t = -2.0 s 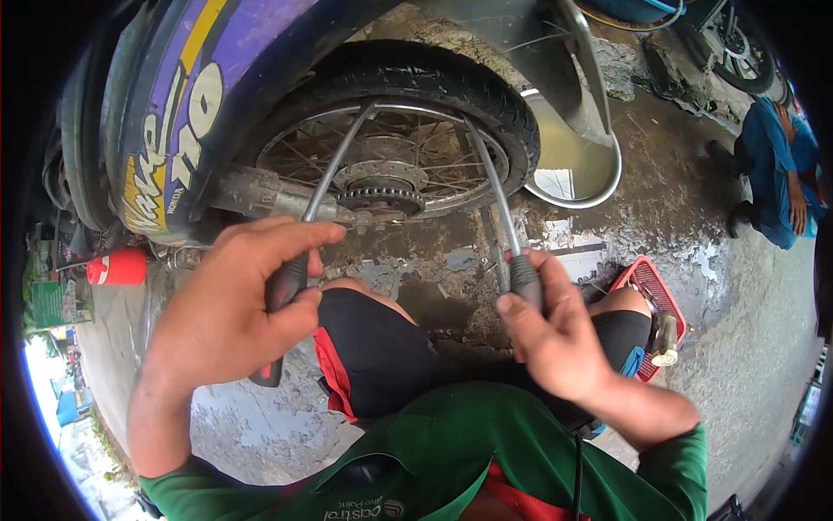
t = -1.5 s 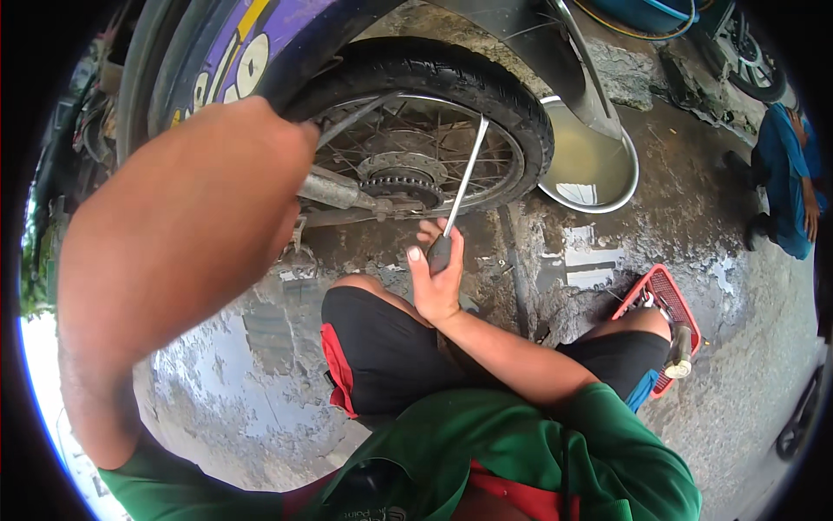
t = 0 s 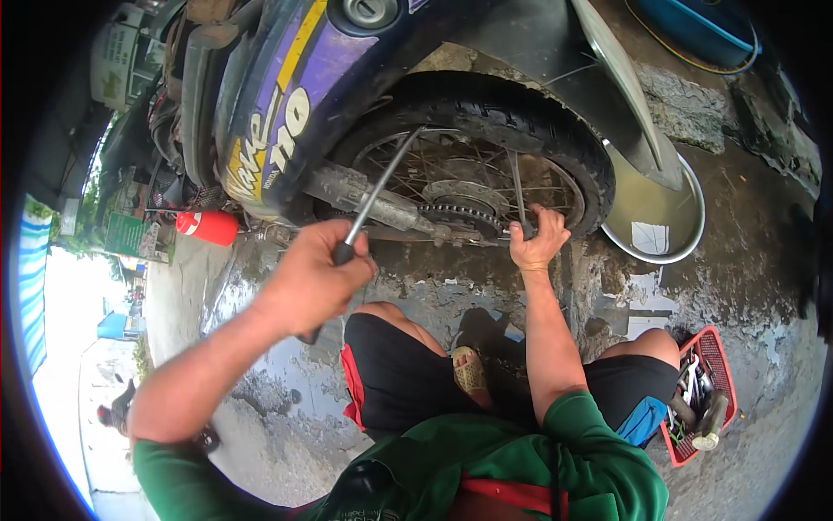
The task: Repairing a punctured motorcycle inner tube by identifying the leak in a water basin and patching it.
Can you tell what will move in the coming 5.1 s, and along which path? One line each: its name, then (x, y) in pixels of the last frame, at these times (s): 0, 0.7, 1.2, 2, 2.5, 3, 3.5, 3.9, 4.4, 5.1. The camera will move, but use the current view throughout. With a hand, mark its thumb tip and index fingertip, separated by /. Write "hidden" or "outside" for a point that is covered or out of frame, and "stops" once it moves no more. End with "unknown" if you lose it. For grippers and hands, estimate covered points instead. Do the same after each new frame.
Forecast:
tire lever with black and red handle: (354, 232) (428, 216) (445, 200) (422, 167) (421, 166) (401, 156) (401, 159) (410, 166) (425, 166) (464, 178)
tire lever with black and red handle: (521, 202) (500, 189) (503, 187) (485, 178) (483, 179) (479, 173) (481, 183) (489, 189) (494, 186) (506, 197)
ribbed steel pry bar: hidden hidden hidden hidden hidden hidden hidden hidden (742, 348) (621, 219)
motorcycle rear wheel with black tire: (462, 163) (466, 161) (468, 164) (465, 163) (484, 164) (479, 178) (478, 178) (475, 175) (468, 166) (474, 167)
left hand: (372, 272)/(365, 268) (465, 251)/(430, 215) (478, 240)/(450, 226) (464, 193)/(442, 197) (499, 189)/(464, 148) (488, 183)/(492, 147) (489, 185)/(490, 152) (496, 194)/(495, 156) (506, 200)/(508, 156) (534, 154)/(536, 145)
right hand: (509, 220)/(532, 206) (501, 210)/(527, 199) (504, 212)/(526, 200) (501, 204)/(523, 193) (500, 214)/(531, 193) (502, 221)/(524, 202) (713, 355)/(713, 357) (694, 374)/(696, 374) (740, 351)/(737, 344) (646, 262)/(641, 232)

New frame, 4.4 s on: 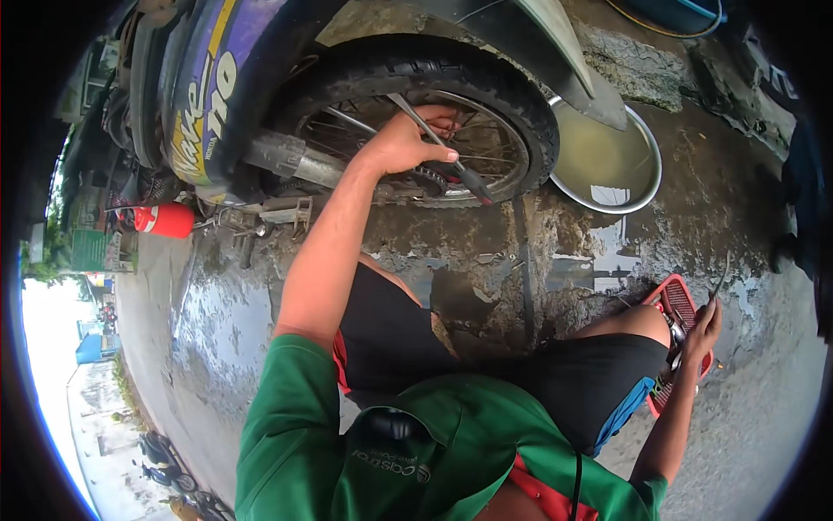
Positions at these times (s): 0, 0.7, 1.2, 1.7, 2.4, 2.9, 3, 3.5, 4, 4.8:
tire lever with black and red handle: (372, 132) (421, 141) stops
tire lever with black and red handle: (440, 145) (451, 153) (463, 160) (477, 157) (467, 162) (475, 159) stops
ribbed steel pry bar: (713, 300) (566, 163) (580, 157) (591, 153) (598, 203) (601, 167) (600, 156) (574, 201) (609, 180) (576, 191)
motorcycle rear wheel with black tire: (414, 128) (418, 128) (419, 133) (424, 131) (439, 137) (442, 136) stops
left hand: (452, 157)/(453, 116) (476, 108)/(479, 101) (494, 100)/(492, 108) (518, 110)/(505, 121) (495, 108)/(493, 109) (509, 108)/(495, 122) (512, 109)/(497, 121) (508, 120)/(500, 123) (508, 123)/(501, 129) (499, 112)/(497, 116)
right hand: (711, 303)/(708, 296) (596, 203)/(589, 175) (606, 180)/(604, 164) (608, 158)/(614, 164) (616, 240)/(624, 255) (618, 184)/(638, 209) (621, 175)/(643, 189) (580, 222)/(581, 232) (634, 204)/(638, 225) (597, 221)/(606, 235)

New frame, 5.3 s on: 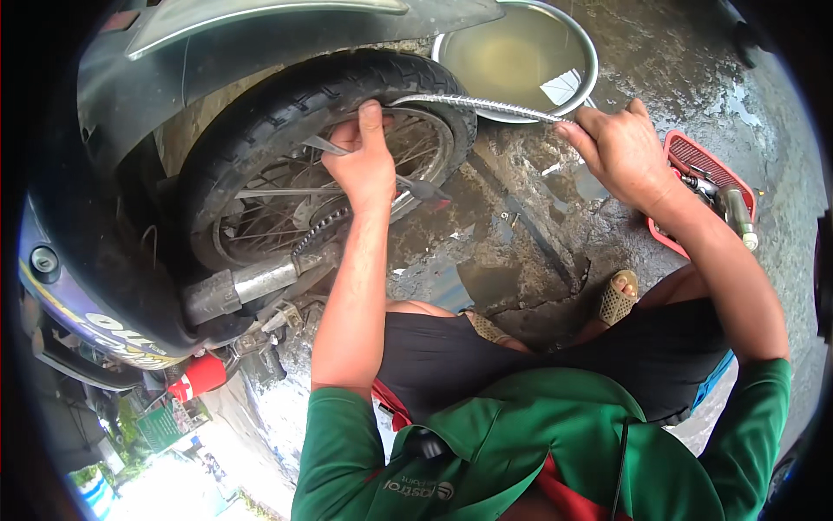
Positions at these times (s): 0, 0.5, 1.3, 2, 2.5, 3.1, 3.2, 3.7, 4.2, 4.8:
tire lever with black and red handle: (381, 173) (388, 158) (379, 159) (393, 157) (395, 150) (380, 158) (381, 158) (368, 156) (449, 194) (449, 194)
ribbed steel pry bar: (508, 109) (498, 73) (504, 117) (498, 88) (480, 93) (495, 126) (484, 160) (430, 187) (394, 153) (373, 142)
motorcycle rear wheel with black tire: (328, 169) (322, 176) (323, 172) (325, 171) (322, 183) (322, 177) (323, 177) (316, 177) (307, 177) (297, 181)
left hand: (367, 105)/(375, 110) (411, 97)/(403, 110) (388, 115)/(394, 111) (420, 102)/(410, 105) (425, 107)/(414, 106) (399, 105)/(390, 107) (394, 104)/(389, 105) (374, 114)/(361, 109) (274, 150)/(290, 123) (228, 188)/(249, 140)
right hand: (559, 132)/(593, 144) (532, 73)/(576, 70) (532, 137)/(566, 149) (513, 84)/(564, 89) (498, 98)/(545, 99) (560, 166)/(566, 198) (521, 203)/(517, 221) (432, 230)/(434, 230) (411, 184)/(447, 184) (408, 168)/(440, 163)

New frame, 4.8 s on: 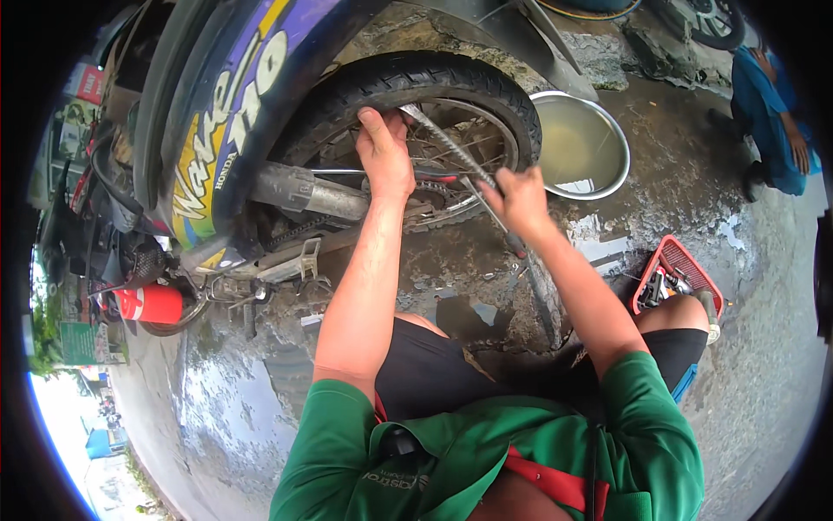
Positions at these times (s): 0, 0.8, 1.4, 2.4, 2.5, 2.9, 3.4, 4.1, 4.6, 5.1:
ribbed steel pry bar: (462, 154) (469, 152) (559, 154) (567, 167) (566, 166) (573, 164) (580, 173) (583, 154) (571, 161) (574, 154)
left hand: (360, 111)/(381, 92) (319, 108)/(363, 99) (308, 119)/(346, 95) (509, 136)/(467, 123) (515, 131)/(469, 112) (510, 121)/(473, 103) (511, 152)/(490, 131) (528, 146)/(508, 145) (517, 138)/(500, 135) (516, 140)/(498, 138)
right hand: (479, 186)/(505, 193) (482, 175)/(494, 184) (560, 161)/(577, 167) (602, 195)/(610, 205) (602, 203)/(604, 208) (621, 206)/(608, 183) (618, 210)/(606, 185) (621, 178)/(608, 156) (598, 183)/(585, 162) (609, 178)/(590, 167)

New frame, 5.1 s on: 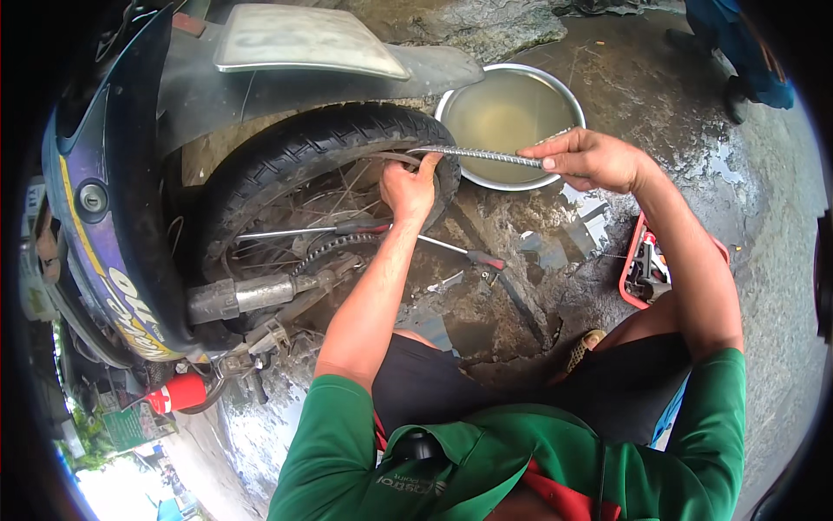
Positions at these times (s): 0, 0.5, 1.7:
ribbed steel pry bar: (495, 156) (447, 215) (445, 210)
right hand: (544, 173)/(520, 164) (464, 260)/(459, 230) (456, 255)/(457, 223)

